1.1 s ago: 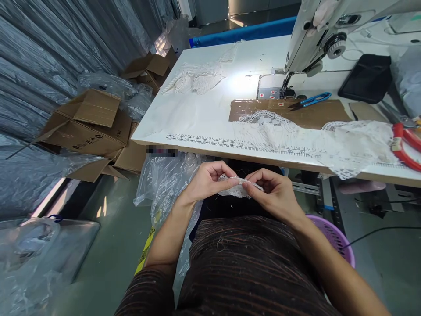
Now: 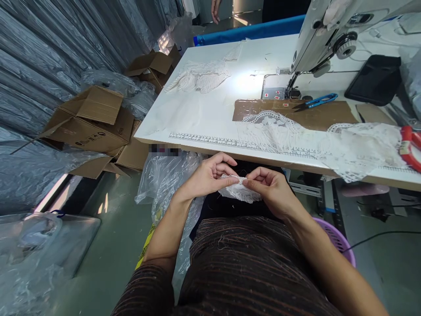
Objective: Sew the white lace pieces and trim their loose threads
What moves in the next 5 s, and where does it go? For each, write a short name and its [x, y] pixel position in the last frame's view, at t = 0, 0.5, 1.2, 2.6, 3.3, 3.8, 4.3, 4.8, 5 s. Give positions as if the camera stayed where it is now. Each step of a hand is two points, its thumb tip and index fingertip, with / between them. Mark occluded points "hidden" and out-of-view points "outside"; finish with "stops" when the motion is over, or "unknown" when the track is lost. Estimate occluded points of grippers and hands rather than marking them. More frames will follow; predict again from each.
small white lace piece: [239, 190] [241, 188] [241, 189] [239, 185] [236, 183] [241, 181] [244, 182] [247, 178] [247, 174]
left hand: [240, 183]/[235, 169] [240, 185]/[239, 163] [243, 182]/[235, 177] [238, 180]/[233, 174] [235, 176]/[227, 164] [236, 175]/[231, 158] [240, 176]/[233, 161] [243, 170]/[233, 157] [244, 165]/[233, 151]
right hand: [241, 184]/[249, 183] [242, 181]/[248, 176] [243, 180]/[248, 175] [240, 180]/[247, 174] [241, 185]/[245, 174] [251, 181]/[252, 171] [257, 180]/[257, 170] [265, 176]/[264, 164] [269, 170]/[269, 157]

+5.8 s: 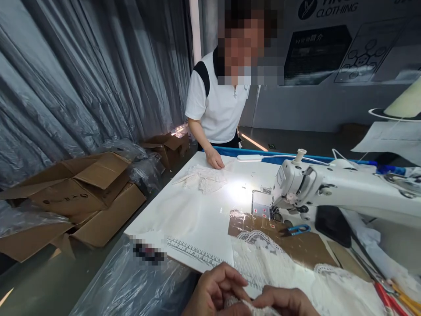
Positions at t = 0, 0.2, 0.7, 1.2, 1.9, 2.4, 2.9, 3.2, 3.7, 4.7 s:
small white lace piece: [259, 306] [259, 293] [289, 271] [325, 294] [346, 216] [328, 214] [315, 212] stops
long scalloped white lace piece: [299, 276] [299, 276] [299, 276] [299, 276] [299, 276] [299, 276] [299, 276] [294, 276] [296, 270] [261, 245]

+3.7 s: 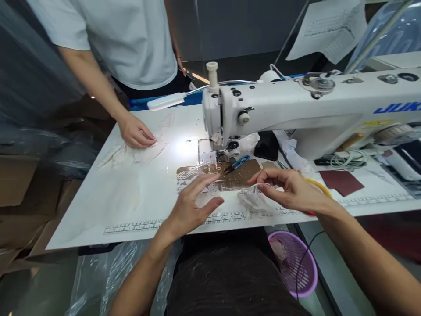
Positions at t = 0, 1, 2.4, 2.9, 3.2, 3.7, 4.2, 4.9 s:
long scalloped white lace piece: [234, 198] [207, 192] [214, 206] [209, 190] [210, 193] [204, 190] [206, 193] [209, 197]
blue thread snips: [237, 163] [237, 163] [237, 163] [237, 163] [238, 166] [244, 170] [239, 173] [244, 171]
left hand: [222, 199]/[222, 179] [197, 183]/[197, 170] [201, 196]/[200, 181] [196, 170]/[202, 158] [202, 175]/[205, 164] [213, 165]/[213, 158] [208, 159]/[212, 160] [203, 153]/[207, 154]
right hand: [257, 187]/[257, 192] [201, 177]/[210, 182] [220, 195]/[224, 202] [232, 180]/[228, 172] [233, 172]/[231, 170] [240, 171]/[239, 172] [235, 176]/[234, 170] [239, 171]/[238, 167]

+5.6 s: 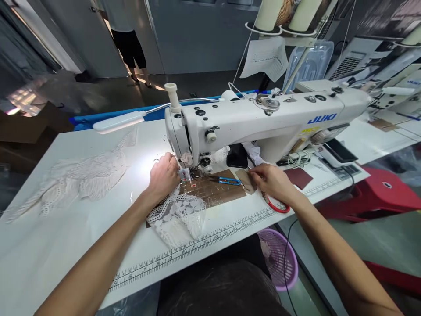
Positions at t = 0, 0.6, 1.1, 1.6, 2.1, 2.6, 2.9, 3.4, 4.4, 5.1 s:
beige fabric piece: [246, 180] [245, 178] [243, 183] [207, 194] [185, 195] [185, 189] [186, 188] [184, 181] [182, 169] [182, 169]
left hand: [171, 173]/[176, 171] [176, 170]/[180, 170] [172, 177]/[177, 177] [175, 174]/[180, 174] [176, 172]/[180, 173] [175, 172]/[179, 172] [175, 171]/[179, 171] [185, 178]/[184, 179] [169, 197]/[159, 203] [182, 199]/[179, 190]
right hand: [254, 174]/[249, 176] [249, 182]/[252, 181] [246, 189]/[247, 191] [213, 190]/[215, 190] [196, 202]/[188, 200] [194, 198]/[191, 192] [197, 196]/[191, 192] [199, 193]/[191, 187] unknown

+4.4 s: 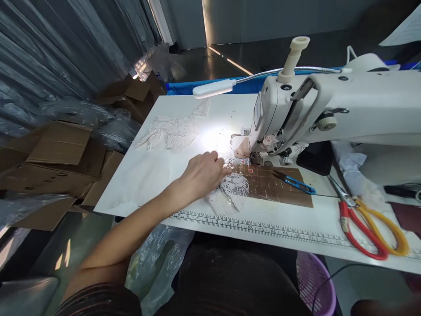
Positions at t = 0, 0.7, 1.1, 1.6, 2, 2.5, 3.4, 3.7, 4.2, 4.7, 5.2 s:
long scalloped white lace piece: [228, 190] [230, 188] [237, 207] [235, 191] [243, 187] [243, 187] [240, 187] [230, 170] [234, 176] stops
left hand: [229, 170]/[218, 172] [238, 177]/[236, 167] [240, 195]/[237, 196] [227, 162]/[232, 152] [248, 180]/[251, 164] [249, 175]/[247, 175] [253, 182]/[245, 175] [243, 184]/[249, 185] [246, 180]/[241, 175] [243, 182]/[241, 169] [245, 183]/[242, 170]

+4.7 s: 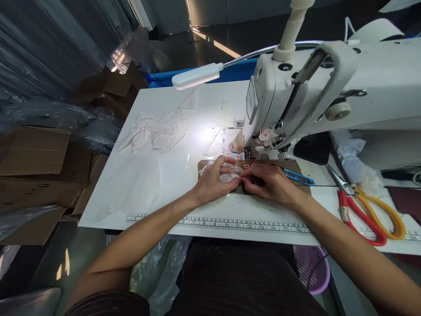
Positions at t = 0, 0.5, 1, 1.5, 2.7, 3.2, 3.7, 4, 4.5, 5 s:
long scalloped white lace piece: [228, 173] [230, 174] [229, 174] [230, 175] [235, 170] [236, 169] [231, 176] [231, 178] [246, 191] [239, 182]
left hand: [239, 181]/[236, 167] [241, 181]/[237, 167] [240, 182]/[237, 167] [242, 181]/[237, 167] [235, 177]/[240, 176] [237, 181]/[237, 184] [241, 178]/[237, 174] [239, 173]/[230, 164] [247, 193]/[253, 164] [244, 174]/[238, 167]
right hand: [244, 183]/[242, 181] [247, 176]/[247, 178] [246, 184]/[245, 187] [248, 178]/[248, 178] [248, 178]/[249, 180] [248, 183]/[247, 176] [249, 179]/[245, 180] [255, 169]/[253, 176] [250, 192]/[239, 188] [248, 166]/[247, 173]

